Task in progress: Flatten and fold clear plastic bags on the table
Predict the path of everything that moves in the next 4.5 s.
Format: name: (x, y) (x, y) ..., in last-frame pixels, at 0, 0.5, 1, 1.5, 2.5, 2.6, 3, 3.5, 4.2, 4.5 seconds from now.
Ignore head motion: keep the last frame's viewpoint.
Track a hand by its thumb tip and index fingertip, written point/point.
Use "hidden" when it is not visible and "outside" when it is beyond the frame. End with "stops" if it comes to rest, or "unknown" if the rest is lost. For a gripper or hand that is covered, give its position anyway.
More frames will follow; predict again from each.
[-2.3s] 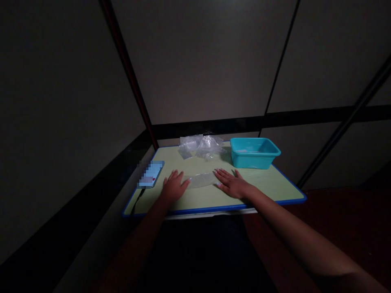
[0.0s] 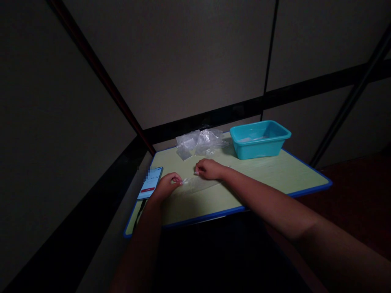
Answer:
clear plastic bag: (202, 182) (198, 185) (197, 186) (198, 187) (198, 187) (198, 188) (198, 187) (196, 186) (194, 186) hidden
left hand: (182, 183)/(181, 182) (178, 183)/(179, 183) (178, 185)/(178, 184) (181, 184)/(182, 184) (192, 190)/(192, 177) (191, 192)/(190, 179) (188, 191)/(184, 183) (190, 191)/(184, 183) (190, 190)/(182, 180) (204, 181)/(194, 173)
right hand: (198, 173)/(197, 173) (196, 180)/(186, 178) (199, 179)/(185, 182) (200, 179)/(185, 182) (194, 190)/(187, 183) (194, 190)/(186, 182) (193, 189)/(185, 179) (193, 193)/(184, 180) unknown

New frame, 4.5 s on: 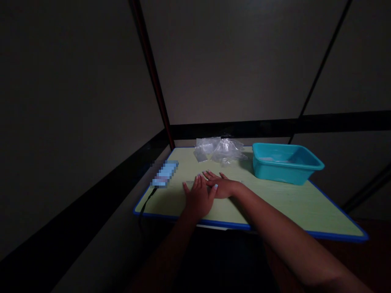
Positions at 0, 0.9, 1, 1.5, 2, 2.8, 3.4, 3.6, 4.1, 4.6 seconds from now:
clear plastic bag: hidden hidden hidden (204, 190) (205, 191) (210, 185) (207, 185) (215, 185) (219, 185) (218, 185)
left hand: (214, 187)/(206, 177) (213, 187)/(208, 176) (215, 185)/(209, 175) (202, 188)/(197, 179) (202, 189)/(195, 180) (203, 186)/(194, 176) (203, 186)/(198, 177) (202, 185)/(196, 176) (203, 188)/(201, 181) (204, 188)/(200, 183)
right hand: (206, 195)/(199, 178) (205, 199)/(199, 179) (205, 198)/(199, 180) (205, 201)/(201, 178) (203, 203)/(200, 177) (200, 201)/(194, 181) (207, 189)/(204, 173) (230, 178)/(230, 175) (232, 180)/(240, 177) (235, 179)/(240, 180)

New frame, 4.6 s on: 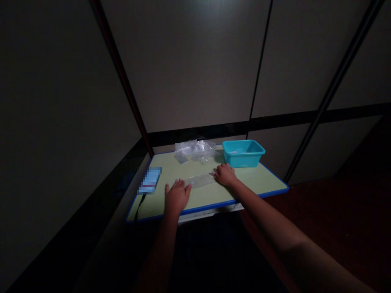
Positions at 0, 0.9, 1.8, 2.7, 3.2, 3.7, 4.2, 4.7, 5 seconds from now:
clear plastic bag: (201, 180) (200, 180) (198, 178) (175, 184) (172, 186) (170, 187) (180, 186) stops
left hand: (190, 185)/(186, 182) (190, 185)/(185, 182) (191, 187)/(187, 182) (156, 182)/(165, 175) (151, 183)/(163, 176) (157, 178)/(167, 180) (171, 182)/(169, 178) (169, 189)/(170, 184) (165, 189)/(168, 183)
right hand: (214, 173)/(217, 173) (215, 172)/(217, 175) (206, 165)/(209, 168) (176, 177)/(177, 178) (172, 184)/(174, 185) (168, 191)/(172, 185) (187, 195)/(186, 178) (185, 194)/(185, 179) (185, 194)/(184, 180)

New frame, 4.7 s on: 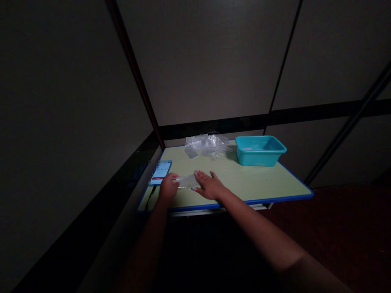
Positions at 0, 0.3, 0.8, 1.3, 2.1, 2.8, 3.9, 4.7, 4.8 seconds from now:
clear plastic bag: (188, 181) (187, 182) (187, 181) (196, 182) (194, 180) (193, 179) (199, 174) stops
left hand: (178, 182)/(179, 178) (175, 183)/(177, 177) (199, 179)/(195, 173) (195, 184)/(193, 175) (191, 186)/(190, 175) (197, 186)/(197, 181) (196, 174)/(193, 168) (201, 175)/(196, 166) (198, 174)/(190, 166)

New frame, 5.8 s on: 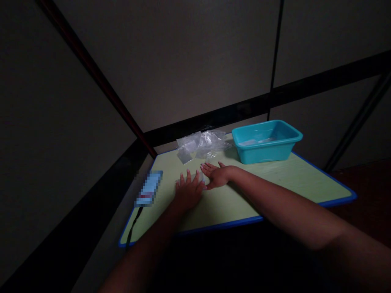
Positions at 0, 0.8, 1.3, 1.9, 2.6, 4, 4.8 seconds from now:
clear plastic bag: (197, 179) (194, 180) (197, 182) (198, 181) (198, 163) (202, 176) (208, 174)
left hand: (203, 183)/(198, 172) (189, 165)/(188, 176) (195, 167)/(196, 179) (197, 170)/(195, 161) (199, 169)/(201, 160) (195, 180)/(199, 175) (210, 187)/(212, 172)
right hand: (205, 191)/(199, 168) (198, 174)/(200, 170) (201, 174)/(202, 174) (202, 172)/(197, 171) (201, 158)/(203, 154) (206, 163)/(207, 165) (214, 167)/(212, 158)

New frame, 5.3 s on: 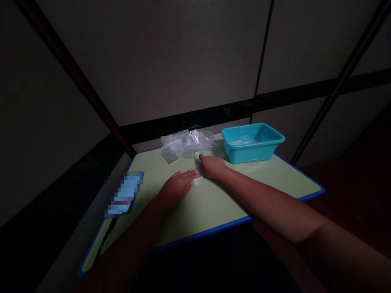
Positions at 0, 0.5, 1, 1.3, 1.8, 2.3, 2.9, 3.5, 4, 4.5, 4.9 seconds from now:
clear plastic bag: (196, 174) (194, 177) (192, 180) (192, 181) (193, 179) (193, 180) (193, 179) (194, 177) (193, 179) (192, 178) (189, 179)
left hand: (191, 184)/(199, 175) (185, 187)/(196, 178) (184, 184)/(195, 174) (186, 183)/(196, 174) (185, 182)/(193, 173) (186, 181)/(193, 174) (187, 183)/(194, 175) (188, 184)/(193, 174) (190, 187)/(196, 176) (186, 183)/(192, 174) (184, 180)/(191, 174)
right hand: (202, 165)/(200, 158) (198, 166)/(200, 161) (197, 182)/(190, 166) (199, 177)/(188, 170) (203, 175)/(192, 167) (202, 177)/(192, 167) (202, 177)/(192, 166) (196, 181)/(189, 164) (197, 176)/(189, 167) (196, 180)/(189, 167) (194, 180)/(191, 177)

